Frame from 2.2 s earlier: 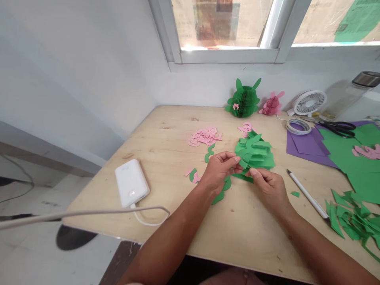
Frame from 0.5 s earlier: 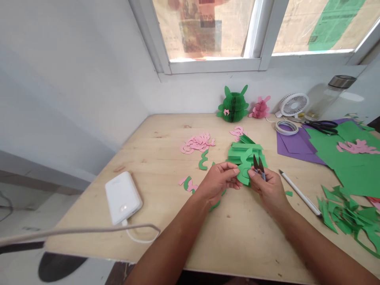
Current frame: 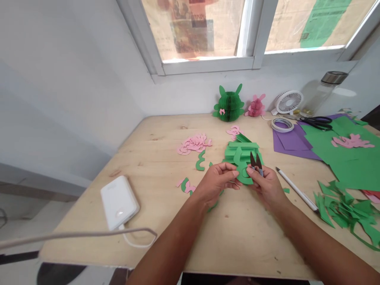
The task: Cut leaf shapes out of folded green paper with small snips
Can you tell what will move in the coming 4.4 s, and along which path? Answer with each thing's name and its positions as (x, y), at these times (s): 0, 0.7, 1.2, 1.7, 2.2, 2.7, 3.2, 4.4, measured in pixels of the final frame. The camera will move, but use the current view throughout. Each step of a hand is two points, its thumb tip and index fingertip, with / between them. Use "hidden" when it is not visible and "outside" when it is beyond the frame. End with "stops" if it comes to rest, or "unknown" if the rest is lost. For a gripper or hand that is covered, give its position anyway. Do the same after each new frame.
small thread snips: (256, 164) (254, 165) (253, 165) (255, 164) (243, 174) (240, 177) (238, 179) (237, 182)
curvy green paper cutout: (242, 169) (242, 169) (239, 169) (240, 168) (227, 163) (224, 164) stops
left hand: (243, 173)/(237, 173) (243, 173)/(237, 174) (241, 171)/(234, 173) (240, 172)/(233, 173) (226, 166)/(221, 167) (224, 168)/(218, 168) (223, 167)/(217, 166) (224, 171)/(219, 173)
right hand: (246, 169)/(246, 173) (246, 171)/(250, 178) (244, 170)/(244, 174) (249, 166)/(249, 176) (243, 168)/(239, 184) (239, 174)/(244, 194) (238, 177)/(251, 196) (235, 182)/(235, 189)

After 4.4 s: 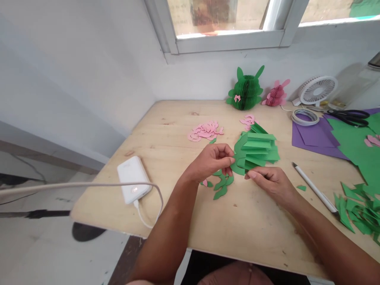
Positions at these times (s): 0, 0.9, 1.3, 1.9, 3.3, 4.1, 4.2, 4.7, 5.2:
small thread snips: (249, 173) (250, 172) (250, 173) (255, 162) (270, 160) (259, 168) (259, 167) (255, 166) (251, 169)
curvy green paper cutout: (239, 157) (239, 156) (239, 156) (240, 154) (248, 154) (244, 151) (244, 151) (243, 151) (242, 154)
left hand: (239, 161)/(232, 163) (238, 160)/(234, 161) (238, 160)/(233, 161) (238, 157)/(233, 157) (250, 160)/(241, 161) (245, 157)/(237, 159) (246, 157)/(237, 159) (244, 157)/(237, 159) (243, 160)/(237, 161)
right hand: (248, 174)/(246, 181) (247, 173)/(247, 182) (248, 172)/(248, 182) (258, 162)/(252, 174) (269, 155)/(260, 164) (256, 161)/(265, 182) (256, 161)/(264, 182) (255, 163)/(266, 184) (251, 167)/(249, 180)

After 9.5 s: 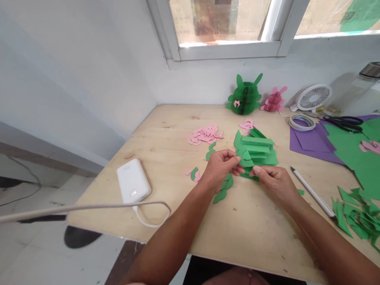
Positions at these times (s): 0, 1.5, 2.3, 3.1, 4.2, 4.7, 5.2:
small thread snips: (252, 169) hidden hidden hidden (272, 158) (258, 166) (257, 170)
curvy green paper cutout: (243, 154) (246, 154) (246, 153) (245, 152) (254, 163) (246, 156) (245, 157)
left hand: (244, 158)/(238, 161) (247, 158)/(241, 162) (248, 157)/(241, 163) (246, 156)/(241, 161) (255, 166)/(248, 169) (246, 158)/(239, 161) (246, 160)/(238, 161)
right hand: (252, 167)/(251, 179) (253, 167)/(251, 179) (253, 167)/(250, 178) (254, 166)/(252, 179) (266, 162)/(261, 167) (259, 163)/(269, 185) (257, 166)/(267, 188)

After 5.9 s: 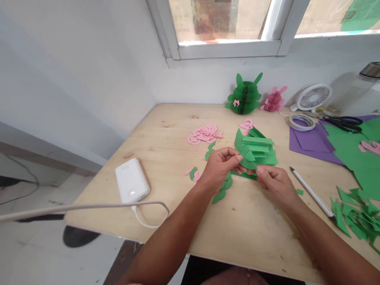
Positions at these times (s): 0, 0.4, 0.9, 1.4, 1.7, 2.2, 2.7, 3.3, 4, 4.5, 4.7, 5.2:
small thread snips: hidden hidden hidden hidden hidden hidden hidden hidden hidden (260, 164) (267, 156) (273, 159)
curvy green paper cutout: (246, 155) (247, 155) (247, 154) (247, 154) (246, 154) (247, 153) (247, 153) (247, 154) (247, 155) (246, 153) (249, 155) (262, 172)
left hand: (247, 157)/(239, 158) (246, 157)/(241, 159) (248, 157)/(242, 161) (246, 157)/(242, 161) (247, 157)/(242, 160) (248, 156)/(241, 160) (248, 156)/(241, 159) (248, 156)/(241, 160) (248, 156)/(242, 159) (246, 154)/(239, 157) (248, 156)/(241, 159) (250, 167)/(259, 168)
right hand: (255, 168)/(263, 186) (255, 167)/(251, 178) (255, 167)/(255, 180) (255, 167)/(250, 178) (253, 167)/(251, 178) (254, 167)/(249, 176) (254, 167)/(249, 177) (254, 167)/(251, 178) (254, 166)/(251, 177) (260, 162)/(254, 172) (269, 161)/(259, 167) (266, 161)/(267, 178)

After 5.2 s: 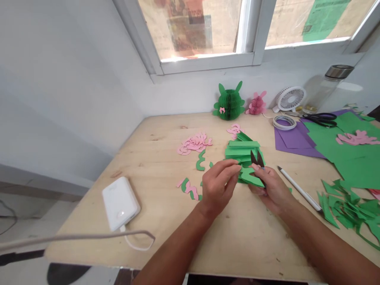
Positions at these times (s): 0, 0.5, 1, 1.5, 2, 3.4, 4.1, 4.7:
small thread snips: (258, 162) (261, 159) (261, 162) (249, 159) (239, 170) (260, 163) (257, 171) (267, 157)
curvy green paper cutout: (248, 176) (252, 187) (247, 178) (239, 172) (232, 173) (241, 172) (244, 176) (240, 165)
left hand: (237, 173)/(245, 172) (240, 178)/(250, 179) (242, 171)/(241, 173) (233, 165)/(230, 168) (228, 163)/(224, 165) (237, 170)/(236, 173) (241, 174)/(242, 178) (234, 167)/(235, 168)
right hand: (251, 164)/(255, 181) (249, 166)/(261, 178) (248, 166)/(256, 176) (251, 164)/(245, 172) (241, 173)/(241, 182) (247, 168)/(248, 170) (246, 171)/(246, 174) (253, 161)/(256, 162)

